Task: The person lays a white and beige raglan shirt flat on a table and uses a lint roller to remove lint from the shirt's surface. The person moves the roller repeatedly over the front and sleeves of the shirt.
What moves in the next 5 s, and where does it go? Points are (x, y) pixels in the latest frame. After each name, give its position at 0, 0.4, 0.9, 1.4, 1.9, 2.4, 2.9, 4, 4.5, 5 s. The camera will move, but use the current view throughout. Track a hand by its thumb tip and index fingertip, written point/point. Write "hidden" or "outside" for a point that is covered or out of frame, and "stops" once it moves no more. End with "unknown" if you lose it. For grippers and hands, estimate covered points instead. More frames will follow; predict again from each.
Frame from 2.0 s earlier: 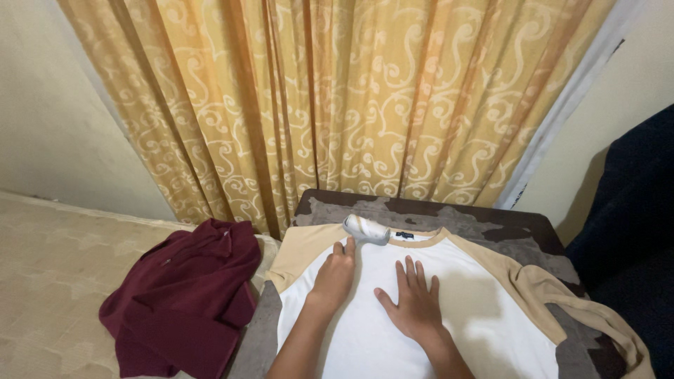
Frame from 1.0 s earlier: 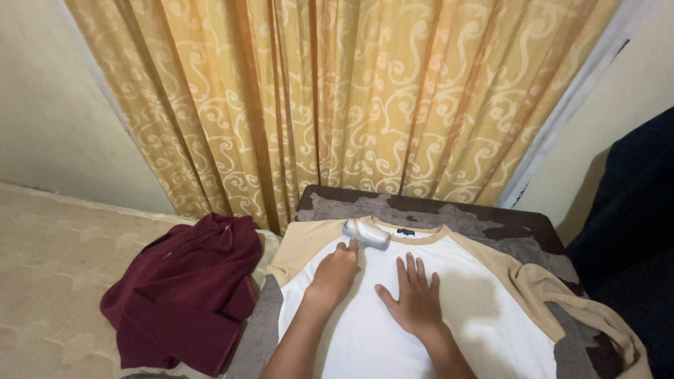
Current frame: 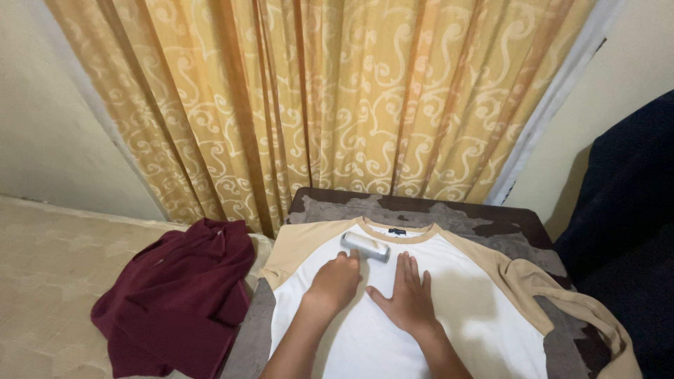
gray lint roller: (364, 248) (369, 242) (358, 262) (373, 242) (365, 268) (384, 241) (371, 267) (379, 257) (370, 266) (378, 243)
left hand: (357, 279)/(351, 258) (356, 273)/(352, 248) (345, 282)/(339, 274) (359, 279)/(356, 247) (353, 289)/(346, 284) (377, 281)/(369, 250) (355, 287)/(353, 279) (359, 280)/(362, 260) (357, 284)/(352, 274) (362, 276)/(361, 247)
right hand: (370, 291)/(404, 255) (370, 291)/(404, 257) (369, 294)/(404, 257) (368, 297)/(405, 258) (371, 303)/(410, 257) (378, 300)/(422, 256) (380, 300)/(423, 257) (382, 305)/(425, 257) stops

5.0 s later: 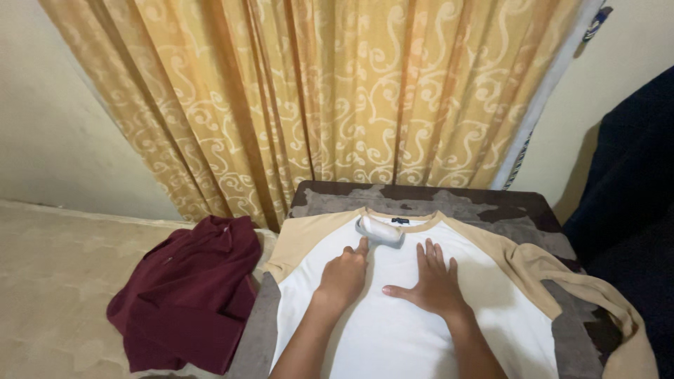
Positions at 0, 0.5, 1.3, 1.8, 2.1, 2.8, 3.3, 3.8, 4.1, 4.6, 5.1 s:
gray lint roller: (378, 233) (348, 250) (356, 233) (355, 236) (365, 223) (353, 231) (358, 223) (349, 254) (354, 241) (329, 280) (321, 289)
left hand: (363, 266)/(361, 237) (328, 268)/(332, 251) (335, 254)/(340, 232) (331, 257)/(337, 233) (341, 254)/(346, 226) (343, 255)/(340, 234) (346, 256)/(344, 229) (336, 271)/(335, 268) (341, 273)/(339, 247) (303, 322)/(308, 285) (297, 339)/(300, 297)
right hand: (385, 294)/(424, 246) (384, 293)/(423, 245) (385, 292)/(422, 244) (385, 292)/(422, 245) (387, 291)/(422, 244) (374, 288)/(389, 246) (368, 287)/(383, 251) (364, 293)/(383, 253) (358, 298)/(385, 253) (376, 288)/(381, 257) (352, 319)/(365, 282)

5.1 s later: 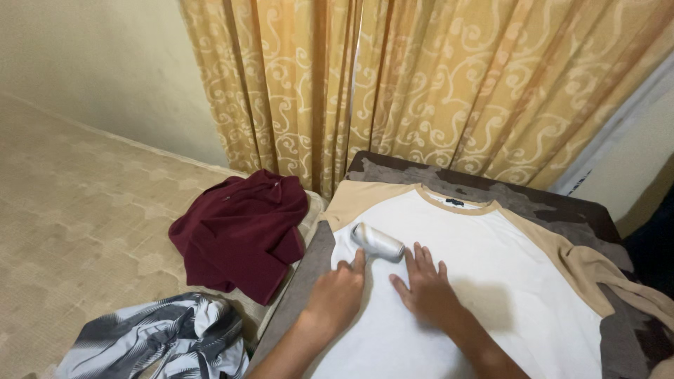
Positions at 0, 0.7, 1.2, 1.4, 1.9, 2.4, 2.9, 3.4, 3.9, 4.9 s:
gray lint roller: (376, 244) (358, 252) (370, 232) (378, 219) (373, 228) (357, 254) (363, 249) (352, 279) (362, 251) (361, 266)
left hand: (348, 283)/(355, 248) (327, 291)/(335, 255) (346, 270)/(352, 236) (356, 256)/(360, 223) (351, 261)/(353, 230) (334, 294)/(338, 258) (340, 291)/(343, 255) (324, 332)/(329, 288) (346, 286)/(345, 256) (345, 292)/(344, 267)
right hand: (395, 279)/(412, 250) (393, 286)/(407, 254) (393, 286)/(407, 255) (394, 286)/(408, 254) (393, 286)/(407, 254) (391, 287)/(406, 255) (381, 300)/(408, 254) (399, 289)/(411, 264) (355, 348)/(342, 324) (328, 365)/(307, 349)

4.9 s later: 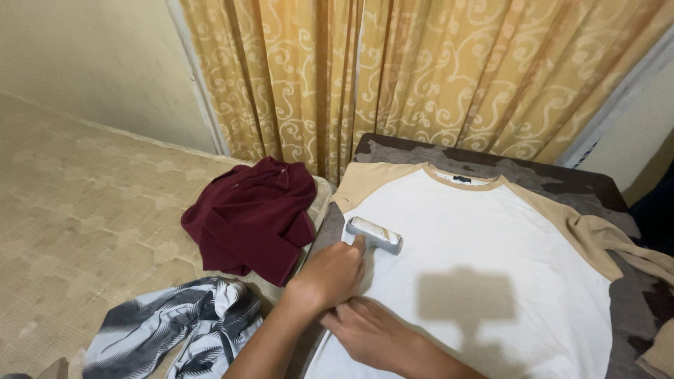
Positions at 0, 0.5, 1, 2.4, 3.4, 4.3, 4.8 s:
gray lint roller: (373, 237) (365, 250) (367, 254) (367, 267) (356, 291) (344, 321) (377, 254)
left hand: (358, 261)/(356, 239) (340, 293)/(343, 257) (347, 305)/(346, 264) (348, 320)/(345, 283) (326, 356)/(331, 310) (314, 374)/(319, 336) (362, 303)/(367, 260)
right hand: (345, 330)/(324, 316) outside/(327, 369) outside (405, 329)/(412, 281) (407, 337)/(414, 284) stops

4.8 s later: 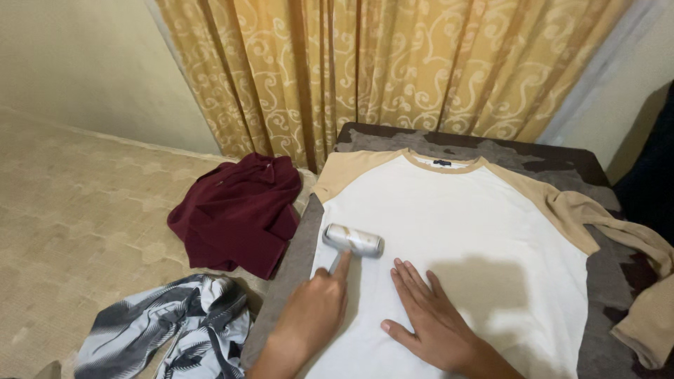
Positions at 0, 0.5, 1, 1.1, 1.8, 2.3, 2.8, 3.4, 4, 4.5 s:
gray lint roller: (352, 242) (367, 195) (371, 189) (371, 198) (353, 282) (351, 293) (368, 221) (380, 181) (381, 161) (382, 167)
left hand: (338, 291)/(342, 249) (360, 225)/(361, 197) (370, 222)/(366, 194) (367, 231)/(365, 201) (338, 346)/(344, 306) (336, 355)/(342, 313) (364, 264)/(361, 227) (379, 211)/(375, 184) (382, 192)/(377, 166) (376, 197)/(377, 170)
right hand: (386, 324)/(397, 271) (385, 323)/(397, 272) (386, 324)/(398, 272) (386, 324)/(398, 272) (407, 298)/(411, 263) (404, 299)/(410, 265) (400, 300)/(408, 264) (392, 308)/(398, 267) stops

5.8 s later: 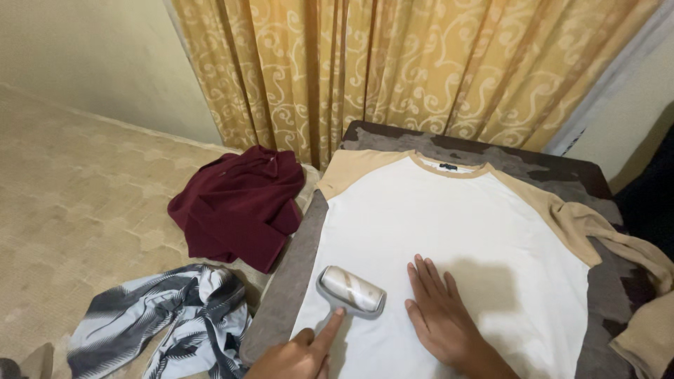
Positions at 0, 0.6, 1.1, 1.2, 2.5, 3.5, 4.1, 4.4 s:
gray lint roller: (351, 294) (382, 235) (394, 241) (390, 249) (367, 328) (361, 342) (387, 300) (369, 330)
left hand: (319, 358)/(334, 310) (379, 281)/(375, 241) (389, 294)/(386, 253) (383, 305)/(380, 266) outside/(352, 357) outside/(340, 371) (367, 368)/(373, 326) outside/(342, 356)
right hand: (409, 304)/(414, 267) (410, 301)/(422, 265) (416, 303)/(425, 265) (420, 303)/(425, 265) (428, 298)/(429, 266) (420, 300)/(425, 267) stops

